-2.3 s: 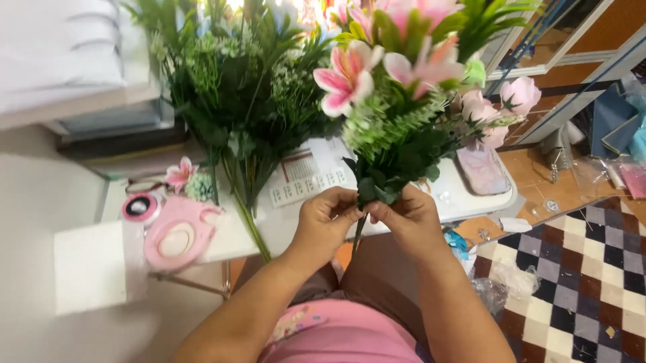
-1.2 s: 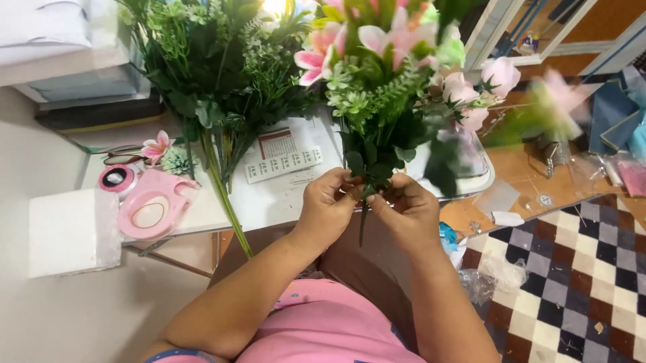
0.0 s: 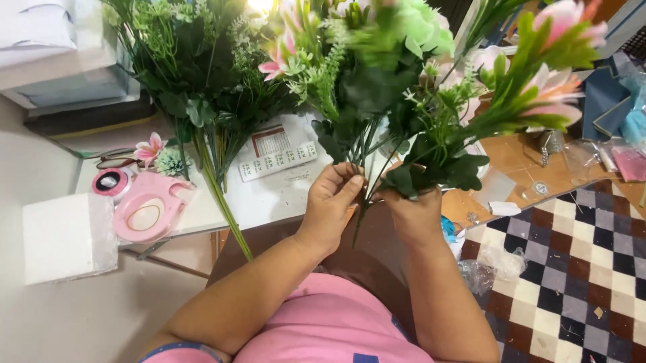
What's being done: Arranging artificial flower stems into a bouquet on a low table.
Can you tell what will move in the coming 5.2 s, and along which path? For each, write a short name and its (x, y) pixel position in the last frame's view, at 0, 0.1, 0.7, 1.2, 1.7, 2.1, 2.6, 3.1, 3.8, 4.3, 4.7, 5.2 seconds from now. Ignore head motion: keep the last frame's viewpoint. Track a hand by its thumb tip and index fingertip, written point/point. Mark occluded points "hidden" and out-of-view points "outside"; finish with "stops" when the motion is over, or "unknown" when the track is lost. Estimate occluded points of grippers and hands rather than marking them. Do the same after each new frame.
pink artificial lily bunch: (404, 106) (404, 106) (409, 104) (416, 101) (411, 109) (416, 114) (425, 109) (411, 105) (414, 89) (419, 94) (416, 94) (414, 96)
left hand: (360, 176)/(360, 173) (363, 177)/(362, 175) (392, 207)/(357, 174) (380, 189)/(376, 188) (366, 184)/(358, 172) (353, 178)/(344, 163) (350, 184)/(338, 166) (345, 188)/(332, 177) (348, 181)/(357, 187) (352, 184)/(361, 195) (350, 185)/(358, 190) (344, 185)/(353, 187)
right hand: (369, 185)/(378, 187) (371, 184)/(382, 184) (382, 186)/(392, 179) (387, 169)/(403, 182) (383, 172)/(402, 185) (375, 171)/(396, 178) (376, 176)/(390, 169) (379, 181)/(390, 172) (375, 184)/(378, 170) (385, 166)/(388, 159) (374, 161)/(377, 167) (375, 166)/(375, 176)

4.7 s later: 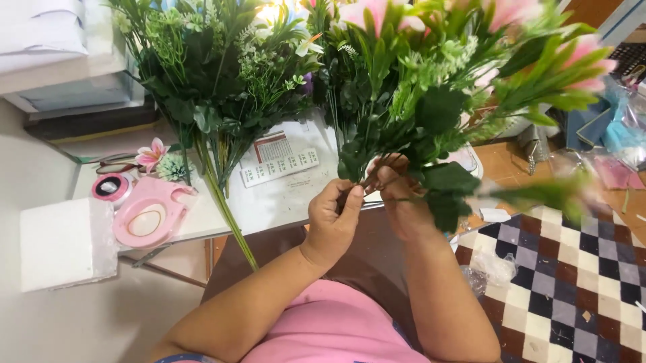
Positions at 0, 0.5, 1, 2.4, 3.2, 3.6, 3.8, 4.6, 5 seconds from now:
pink artificial lily bunch: (419, 103) (416, 105) (432, 97) (374, 82) (378, 91) (375, 84) (386, 88) (387, 90) (384, 94)
left hand: (355, 190)/(362, 194) (349, 189)/(358, 191) (363, 191)/(361, 175) (353, 184)/(372, 185) (353, 186)/(362, 187) (348, 181)/(355, 179) (353, 185)/(360, 183) (354, 177)/(361, 176) (350, 182)/(362, 185)
right hand: (378, 166)/(381, 173) (377, 172)/(377, 181) (385, 159)/(390, 159) (374, 167)/(377, 166) (366, 172)/(372, 169) (364, 171)/(375, 168) (367, 173)/(378, 172) (369, 177)/(378, 168) (366, 181)/(379, 173)

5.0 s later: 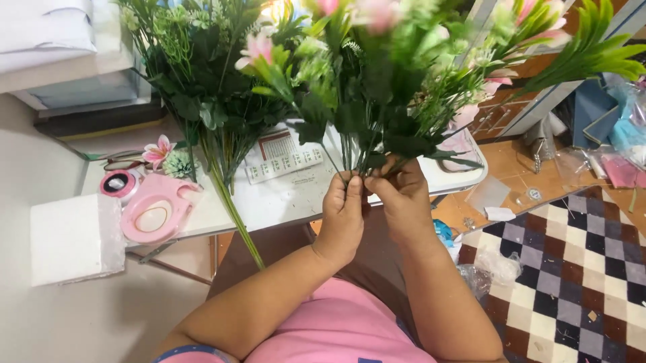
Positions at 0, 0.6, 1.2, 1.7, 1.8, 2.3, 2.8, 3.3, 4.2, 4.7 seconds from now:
pink artificial lily bunch: (389, 91) (398, 93) (385, 93) (389, 86) (387, 89) (393, 94) (384, 85) (413, 62) (173, 9) (174, 22)
left hand: (354, 179)/(367, 182) (366, 184)/(371, 187) (364, 173)/(368, 178) (360, 176)/(363, 182) (362, 175)/(365, 182) (362, 178)/(363, 184) (358, 178)/(358, 183) (353, 175)/(355, 179) (190, 102)/(183, 102) (192, 107)/(185, 101)
right hand: (370, 178)/(384, 170) (368, 185)/(399, 165) (376, 184)/(425, 142) (366, 185)/(394, 172) (376, 183)/(397, 170) (385, 177)/(390, 180) (380, 172)/(391, 164) (408, 160)/(423, 139) (374, 168)/(374, 162) (376, 166)/(377, 161)

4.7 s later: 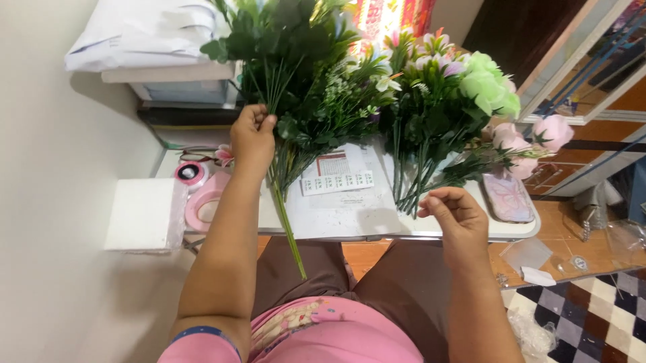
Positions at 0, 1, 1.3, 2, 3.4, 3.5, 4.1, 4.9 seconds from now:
pink artificial lily bunch: (278, 45) (263, 90) (266, 79) stops
pale purple artificial lily bunch: (429, 116) (429, 116) (429, 116) (429, 116) (449, 108) (447, 115) (463, 119) (477, 134)
left hand: (271, 117)/(265, 111) (268, 153)/(261, 143) (217, 142)/(216, 135) (246, 161)/(230, 145) (441, 188)/(439, 184) (437, 192)/(436, 190) (419, 187)/(423, 186) (418, 192)/(422, 190)
right hand: (433, 199)/(434, 194) (431, 197)/(433, 195) (437, 196)/(438, 193) (416, 184)/(431, 184) (434, 212)/(438, 208) (444, 212)/(444, 203) (445, 190)/(437, 194) (434, 201)/(438, 201)

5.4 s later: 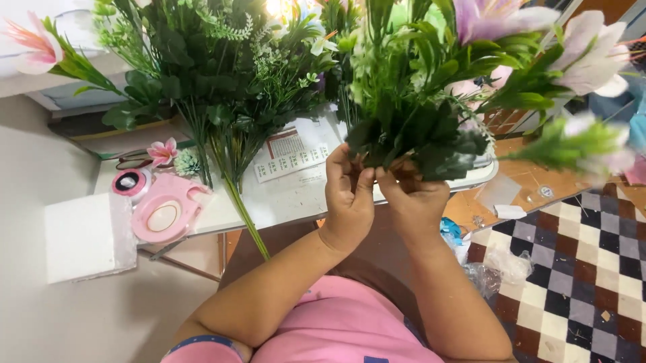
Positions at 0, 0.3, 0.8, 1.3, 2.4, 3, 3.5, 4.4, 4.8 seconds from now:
pale purple artificial lily bunch: (424, 91) (428, 88) (439, 92) (434, 103) (435, 91) (433, 96) (426, 96) (425, 105) (403, 105)
left hand: (366, 169)/(354, 146) (371, 171)/(358, 145) (372, 159)/(360, 133) (371, 170)/(351, 166) (383, 173)/(359, 127) (379, 171)/(366, 151) (383, 173)/(376, 159) (370, 143)/(378, 113) (353, 136)/(348, 130)
right hand: (382, 169)/(389, 173) (377, 165)/(381, 167) (385, 162)/(388, 164) (404, 178)/(402, 179) (391, 174)/(391, 171) (384, 180)/(387, 163) (382, 176)/(394, 155) (378, 195)/(379, 176) (376, 193)/(379, 189)

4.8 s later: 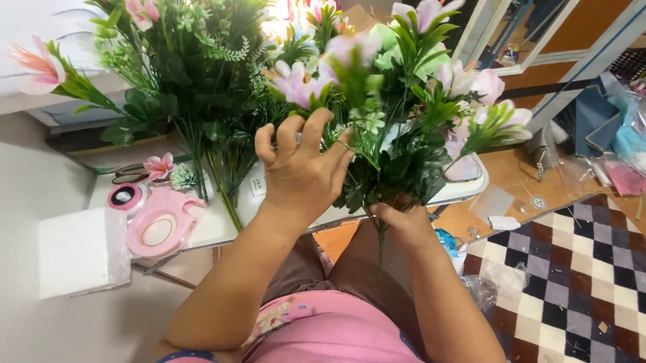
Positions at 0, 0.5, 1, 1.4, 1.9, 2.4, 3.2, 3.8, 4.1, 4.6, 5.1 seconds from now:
pale purple artificial lily bunch: (396, 121) (384, 120) (401, 121) (407, 124) (413, 123) (430, 133) (438, 115) (414, 107) (376, 104) (398, 100) (404, 96)
left hand: (346, 151)/(341, 146) (322, 149)/(322, 162) (329, 161)/(315, 151) (338, 154)/(316, 152) (337, 147)/(321, 149) (333, 142)/(319, 146) (399, 218)/(389, 201) (384, 192)/(382, 183) (376, 184)/(372, 180) (382, 188)/(376, 181) (380, 185)/(377, 175)
right hand: (370, 206)/(373, 203) (372, 199)/(376, 205) (383, 195)/(387, 200) (378, 196)/(374, 205) (388, 187)/(396, 159) (395, 190)/(409, 167) (440, 188)/(417, 164) (388, 188)/(397, 182) (390, 187)/(396, 178) (398, 185)/(407, 182) (393, 184)/(393, 174)

